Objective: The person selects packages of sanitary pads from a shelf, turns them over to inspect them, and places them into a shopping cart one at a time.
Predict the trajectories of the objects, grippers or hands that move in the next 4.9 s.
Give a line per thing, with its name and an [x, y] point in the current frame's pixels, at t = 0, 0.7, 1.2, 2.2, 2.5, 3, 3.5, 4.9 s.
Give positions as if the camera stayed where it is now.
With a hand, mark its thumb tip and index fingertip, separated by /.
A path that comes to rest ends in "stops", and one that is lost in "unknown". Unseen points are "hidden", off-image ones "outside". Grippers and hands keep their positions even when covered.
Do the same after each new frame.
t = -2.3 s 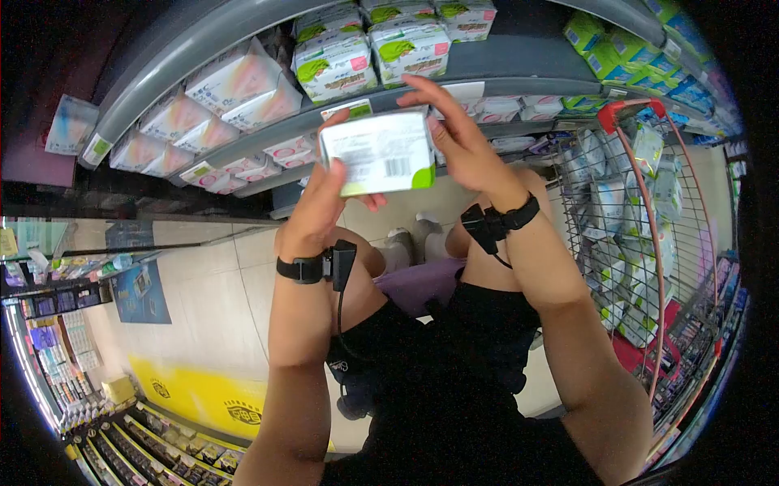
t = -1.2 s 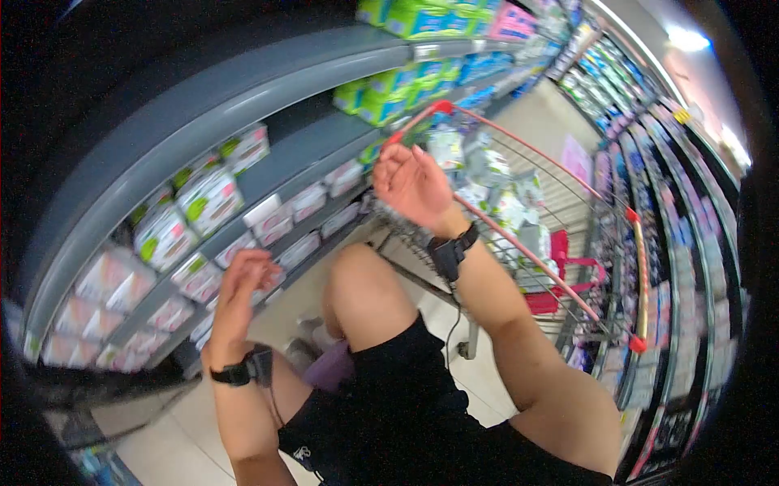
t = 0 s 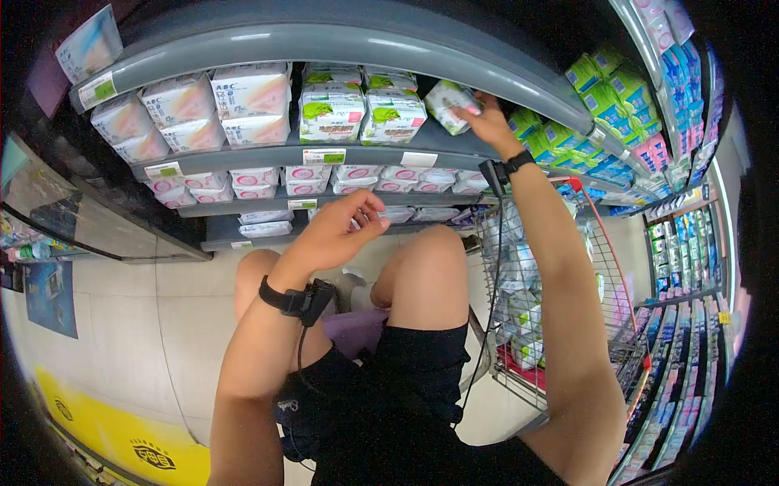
white and green sanitary pad pack: [452, 106] [371, 189] [359, 182] [380, 186] [376, 184] [398, 207] [394, 201] [368, 196]
left hand: [385, 225]/[380, 216] [393, 217]/[348, 148] [386, 209]/[340, 152] [377, 188]/[362, 141] [369, 184]/[357, 145] [377, 202]/[362, 151] [360, 197]/[352, 187] [346, 177]/[348, 158]
right hand: [454, 111]/[476, 90] [403, 158]/[366, 181] [405, 206]/[402, 144] [398, 204]/[417, 141] [394, 208]/[408, 146] [452, 178]/[402, 154] [422, 197]/[412, 183] [407, 195]/[407, 151]

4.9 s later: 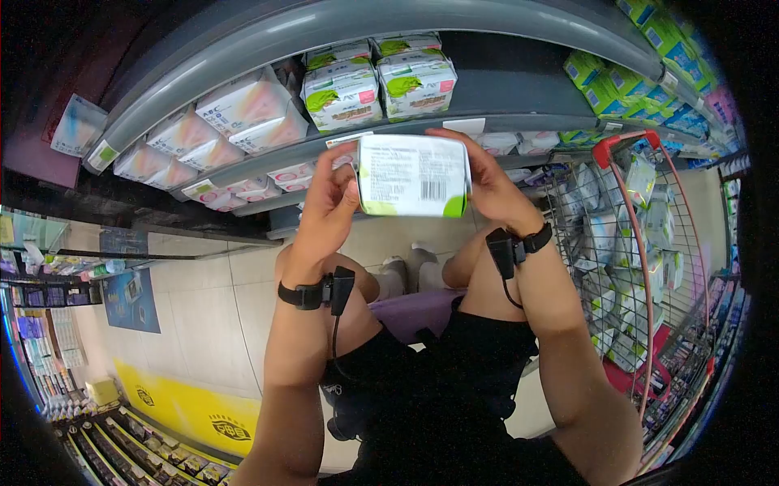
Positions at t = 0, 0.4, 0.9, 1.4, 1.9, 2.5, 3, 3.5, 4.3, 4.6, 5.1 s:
white and green sanitary pad pack: [413, 175] [388, 179] [637, 167] [660, 225] stops
white and green sanitary pad pack: [417, 85] [417, 85] [417, 85] [417, 85] [417, 85] [421, 85] [458, 127] [390, 180] [413, 173] [415, 166] [396, 156]
left hand: [356, 176]/[361, 150] [364, 184]/[367, 160] [441, 193]/[442, 183] [456, 224]/[460, 207] [429, 241]/[431, 218] [396, 243]/[395, 220] [416, 228]/[388, 159] [410, 219]/[361, 153] [422, 208]/[373, 144] [426, 199]/[374, 122] [385, 166]/[348, 121]
right hand: [442, 181]/[433, 128] [460, 214]/[427, 144] [682, 199]/[669, 159] [678, 179]/[655, 166] [476, 101]/[481, 74] [438, 107]/[444, 50] [484, 106]/[462, 94] [436, 149]/[413, 155] [432, 224]/[437, 142] [427, 200]/[442, 128] [434, 196]/[462, 114]

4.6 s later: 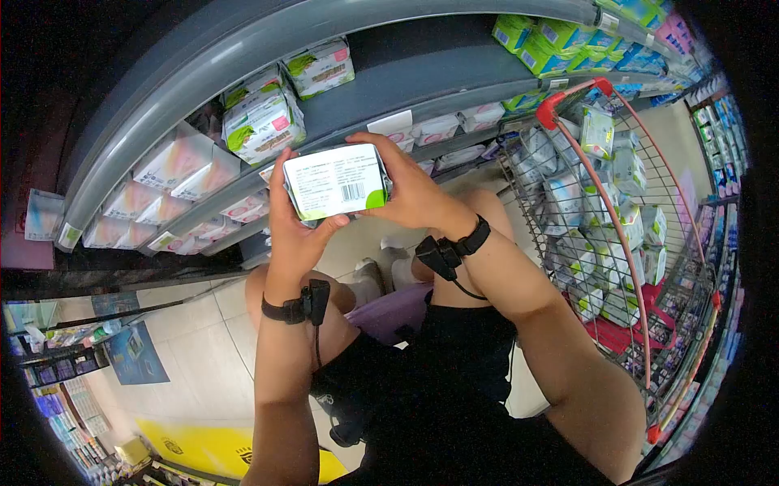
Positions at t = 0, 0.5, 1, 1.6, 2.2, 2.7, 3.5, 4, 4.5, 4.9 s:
white and green sanitary pad pack: [336, 182] [313, 178] [323, 169] [320, 177] [343, 183] [328, 192] [653, 106] hidden hidden hidden
left hand: [350, 214]/[286, 150] [302, 192]/[261, 155] [341, 208]/[273, 151] [297, 202]/[283, 170] [313, 210]/[298, 181] [286, 191]/[272, 177] [307, 208]/[298, 189] [304, 223]/[296, 210] [291, 235]/[285, 224] [323, 222]/[316, 209]
right hand: [357, 211]/[354, 137] [356, 209]/[372, 117] [356, 201]/[358, 131] [363, 180]/[378, 111] [381, 146]/[370, 184] [359, 207]/[356, 149] [644, 123]/[674, 118] [562, 148]/[566, 140] [569, 133]/[565, 131] [447, 88]/[447, 79]

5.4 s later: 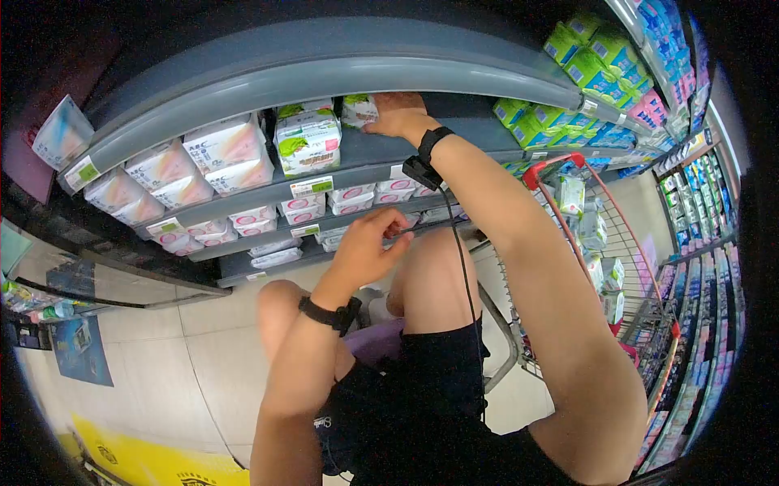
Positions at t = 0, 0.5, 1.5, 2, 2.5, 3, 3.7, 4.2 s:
white and green sanitary pad pack: [362, 111] [429, 129] [396, 197] [374, 204] [364, 207] [377, 199] [394, 208] [379, 209]
left hand: [409, 236]/[404, 225] [384, 210]/[378, 204] [358, 198]/[355, 173] [354, 212]/[340, 180] [340, 214]/[321, 182] [360, 214]/[327, 180] [389, 231]/[353, 185] [343, 226]/[338, 181]
right hand: [367, 127]/[369, 88] [461, 118]/[450, 116] [421, 200]/[411, 173] [405, 233]/[400, 172] [404, 223]/[391, 177] [422, 192]/[406, 171] [415, 204]/[415, 172] [413, 205]/[401, 178]

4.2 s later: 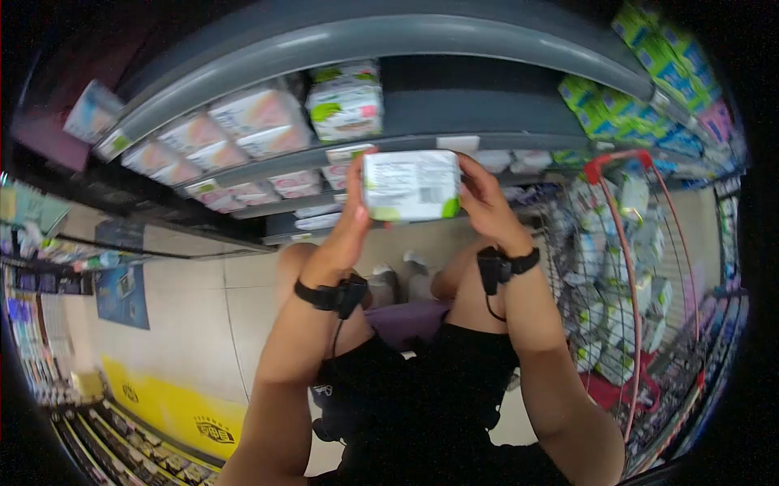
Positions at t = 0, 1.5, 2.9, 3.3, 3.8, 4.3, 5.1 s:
white and green sanitary pad pack: [411, 186] [494, 183] hidden hidden hidden hidden hidden
white and green sanitary pad pack: [633, 194] [633, 194] [633, 194] [633, 194] [628, 192] [626, 188] [625, 212]
left hand: [357, 203]/[370, 151] [428, 207]/[433, 182] [422, 218]/[425, 202] [414, 217]/[422, 202] [404, 217]/[406, 207] [425, 213]/[429, 201] [424, 221]/[428, 208]
right hand: [450, 185]/[441, 153] [503, 190]/[486, 158] [616, 253]/[623, 244] [619, 239]/[630, 237] [624, 202]/[644, 198] [636, 177]/[631, 180] [630, 214]/[632, 219]

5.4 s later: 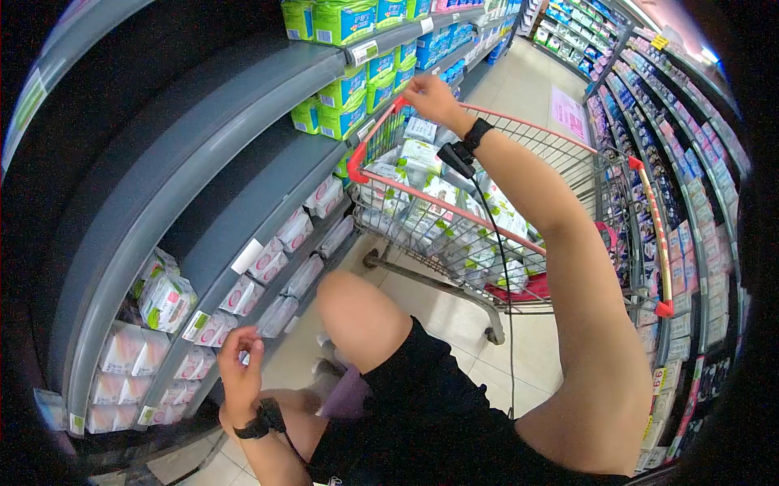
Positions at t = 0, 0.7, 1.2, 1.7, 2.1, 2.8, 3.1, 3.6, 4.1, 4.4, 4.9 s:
white and green sanitary pad pack: [167, 301] [167, 301] [163, 303] [170, 282] [202, 348] [202, 331] [221, 318] [216, 324] [218, 331] [211, 324] [211, 351]
left hand: [258, 342]/[255, 331] [217, 361]/[210, 355] [219, 368]/[217, 368] [223, 357]/[218, 355] [203, 366]/[177, 350] [199, 352]/[196, 338] [239, 338]/[188, 322] [206, 349]/[193, 330] [218, 347]/[166, 332] [193, 353]/[196, 330] [202, 363]/[177, 346]
right hand: [403, 96]/[407, 100] [186, 311]/[162, 279] [186, 317]/[158, 284] [185, 307]/[173, 258] [189, 319]/[194, 312] [225, 338]/[208, 291] [222, 305]/[215, 288] [235, 338]/[205, 282] [224, 327]/[205, 280] [227, 340]/[197, 289] [214, 339]/[185, 315]

